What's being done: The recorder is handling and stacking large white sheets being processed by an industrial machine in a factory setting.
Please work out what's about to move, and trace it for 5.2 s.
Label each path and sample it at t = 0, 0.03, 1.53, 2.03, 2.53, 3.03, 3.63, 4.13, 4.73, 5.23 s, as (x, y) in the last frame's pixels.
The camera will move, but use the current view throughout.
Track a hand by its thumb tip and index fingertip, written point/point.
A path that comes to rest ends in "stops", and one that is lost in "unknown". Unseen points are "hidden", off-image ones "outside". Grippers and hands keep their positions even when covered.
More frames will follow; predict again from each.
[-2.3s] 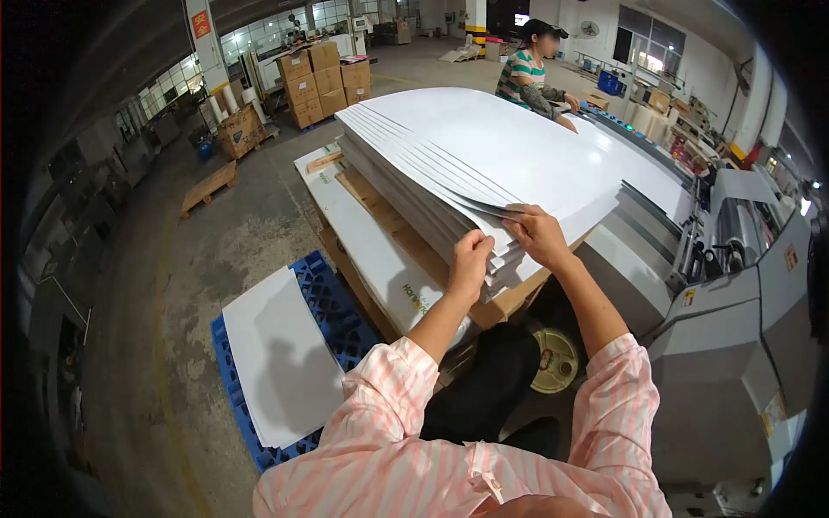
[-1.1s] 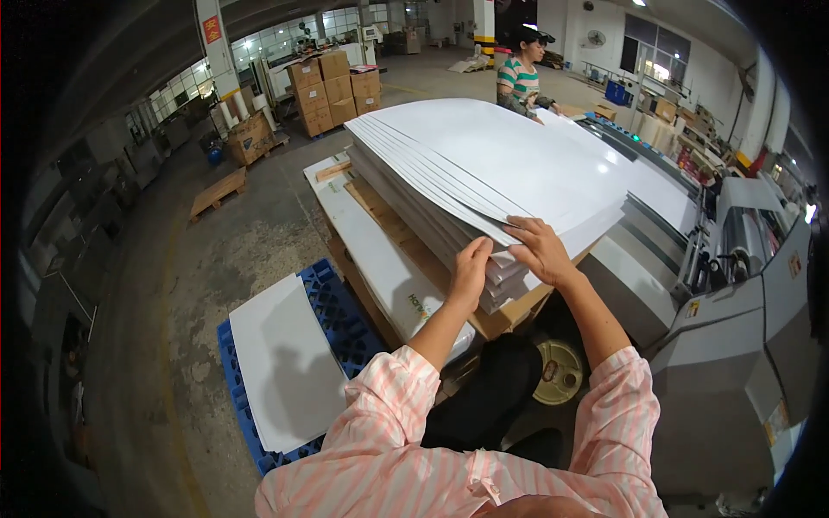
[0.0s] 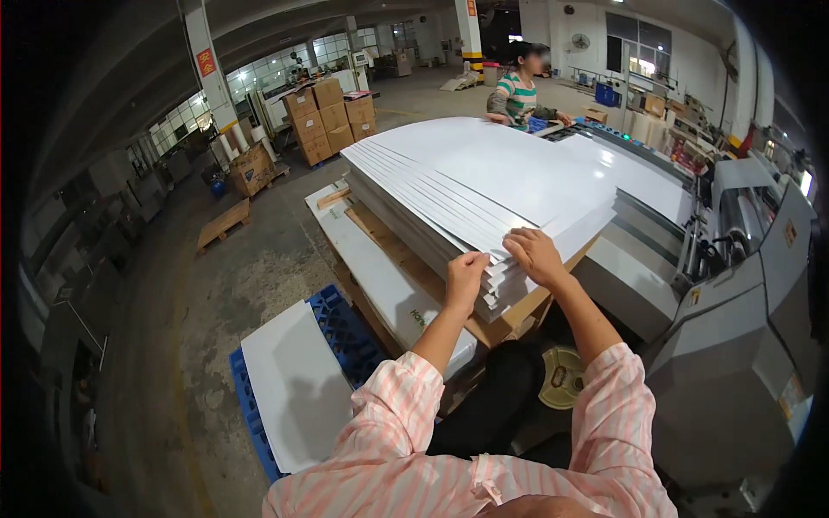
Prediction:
bunch of large white sheets: (473, 179) (472, 179) (506, 181) (510, 186) stops
left hand: (489, 256)/(492, 261) (486, 257)/(490, 261) (468, 237)/(471, 237) stops
right hand: (511, 249)/(507, 240) (508, 252)/(504, 243) (486, 379)/(499, 374) stops

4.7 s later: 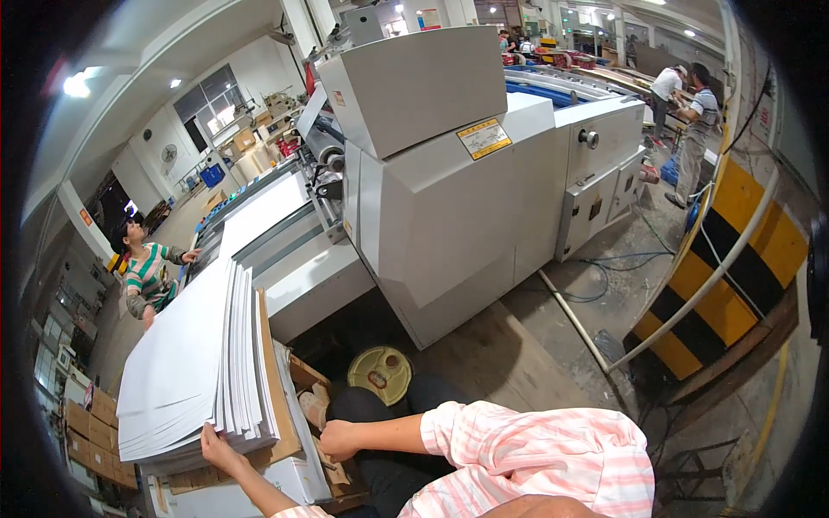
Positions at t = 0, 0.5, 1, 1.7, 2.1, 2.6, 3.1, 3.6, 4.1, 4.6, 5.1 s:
bunch of large white sheets: (176, 359) (177, 357) (176, 359) (176, 361) (174, 371) (158, 392) (154, 400) (158, 411) (151, 414) (165, 363) (170, 360)
left hand: (205, 424)/(207, 421) (205, 424)/(208, 420) (204, 425)/(207, 421) (203, 422)/(208, 420) (211, 422)/(215, 420) (219, 416)/(222, 415) (206, 423)/(215, 414) (211, 431)/(205, 425) (205, 419)/(205, 428) (215, 435)/(215, 431) (205, 430)/(202, 421)
right hand: (337, 461)/(339, 448) (337, 460)/(340, 447) (337, 460)/(340, 449) (339, 462)/(342, 448) (335, 459)/(343, 447) (211, 394)/(209, 389) (214, 413)/(213, 410) (216, 418)/(218, 408) (205, 402)/(194, 396) (190, 410)/(192, 409) (191, 421)/(198, 413)

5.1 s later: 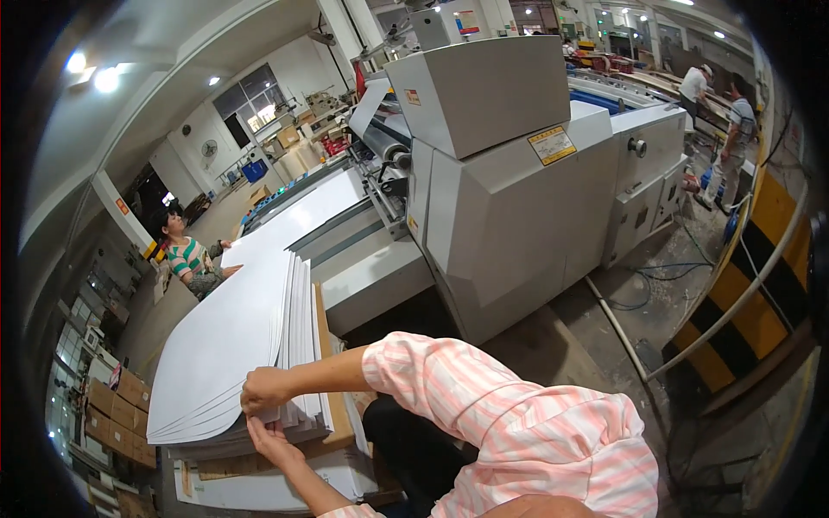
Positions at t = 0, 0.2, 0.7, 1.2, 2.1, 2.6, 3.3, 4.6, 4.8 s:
bunch of large white sheets: (223, 347) (216, 336) (217, 353) (223, 346) (229, 345) (226, 342) (213, 342) (195, 394) (202, 378)
left hand: (255, 420)/(252, 411) (261, 421)/(250, 415) (252, 425)/(247, 421) (249, 419)/(254, 415) (259, 420)/(257, 412) (255, 425)/(241, 417) (276, 418)/(276, 412) (264, 415)/(254, 414) (262, 405)/(261, 400)
right hand: (242, 411)/(250, 402) (208, 388)/(220, 388) (261, 412)/(257, 406) (261, 410)/(259, 399) (263, 411)/(262, 406) (256, 411)/(249, 402) (240, 381)/(236, 379) (271, 392)/(251, 403) (277, 385)/(270, 383)

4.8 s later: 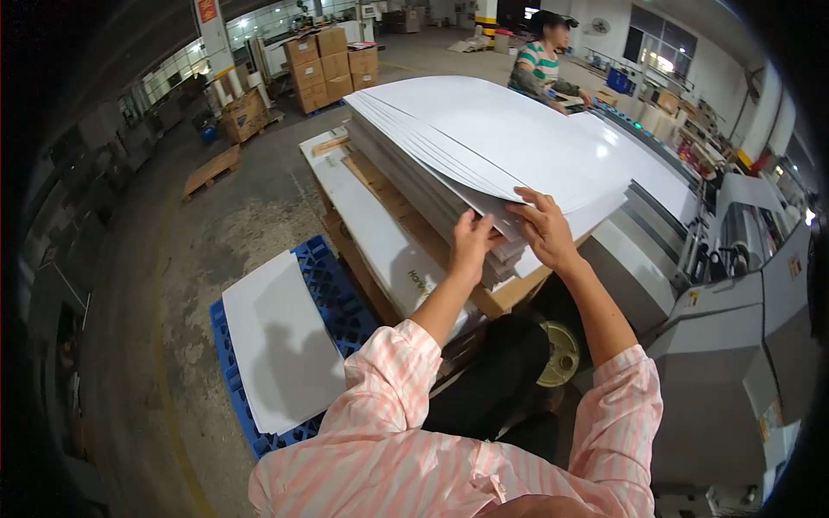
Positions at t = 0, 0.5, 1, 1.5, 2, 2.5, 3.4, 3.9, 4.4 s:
bunch of large white sheets: (482, 137) (475, 143) (476, 137) (474, 121) (463, 141) (467, 128) (513, 146) (538, 152) (527, 150)
left hand: (491, 215)/(492, 210) (478, 218)/(480, 214) (480, 209)/(473, 207) (494, 225)/(500, 234) (501, 234)/(504, 234) (493, 235)/(493, 214) (465, 211)/(458, 209) (461, 207)/(450, 197) (451, 209)/(455, 209)
right hand: (521, 225)/(517, 215) (497, 231)/(503, 224) (509, 201)/(516, 199) (541, 152)/(532, 162) (517, 221)/(501, 210) (505, 184)/(507, 190) (488, 229)/(490, 213) (487, 204)/(490, 199) (468, 195)/(474, 196)

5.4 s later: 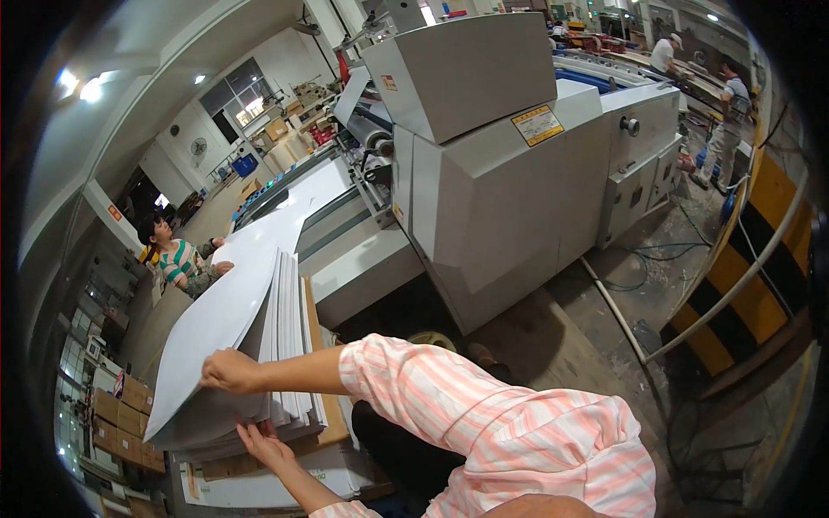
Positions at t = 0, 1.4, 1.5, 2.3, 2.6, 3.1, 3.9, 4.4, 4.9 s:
bunch of large white sheets: (214, 334) (214, 352) (213, 355) (202, 367) (188, 394) (194, 393) (201, 392) (200, 393) (203, 387)
left hand: (244, 426)/(236, 420) (241, 423)/(237, 425) (240, 424)/(238, 426) (260, 415)/(259, 411) (252, 412)/(253, 404) (254, 410)/(264, 406) (260, 408)/(267, 406) stops
right hand: (210, 393)/(217, 391) (243, 415)/(238, 410) (240, 414)/(235, 410) (255, 401)/(249, 398) (236, 396)/(236, 390) (267, 408)/(256, 403) (254, 389)/(252, 387) (249, 397)/(253, 393) (262, 376)/(260, 369)

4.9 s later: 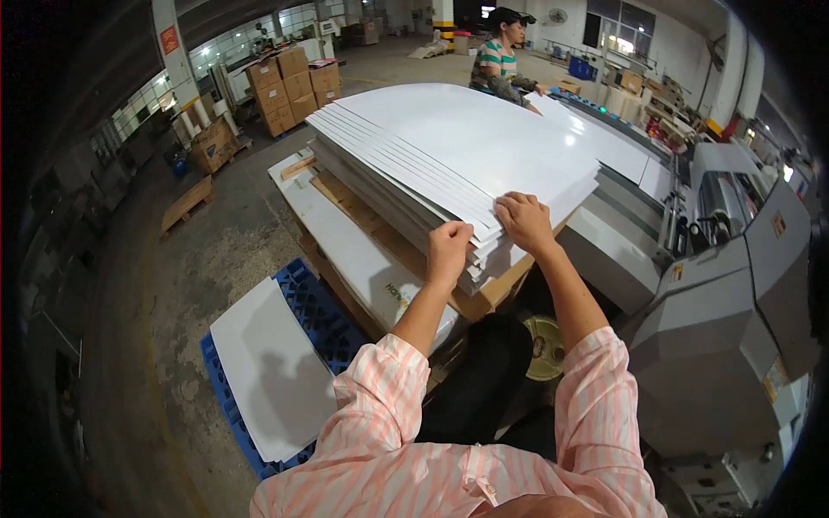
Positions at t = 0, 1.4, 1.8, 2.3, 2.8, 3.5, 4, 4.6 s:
bunch of large white sheets: (449, 149) (446, 151) (448, 150) (434, 153) (473, 151) (499, 153) stops
left hand: (471, 228)/(474, 232) (469, 219)/(473, 228) (471, 217)/(475, 228) (469, 221)/(475, 229) (451, 220)/(457, 220) (441, 211)/(444, 216) stops
right hand: (499, 210)/(501, 204) (487, 292)/(504, 264) (496, 297)/(508, 276) (489, 330)/(502, 328) (486, 332)/(494, 329) (469, 332)/(479, 326) (476, 332)/(483, 326) (477, 331)/(485, 326)

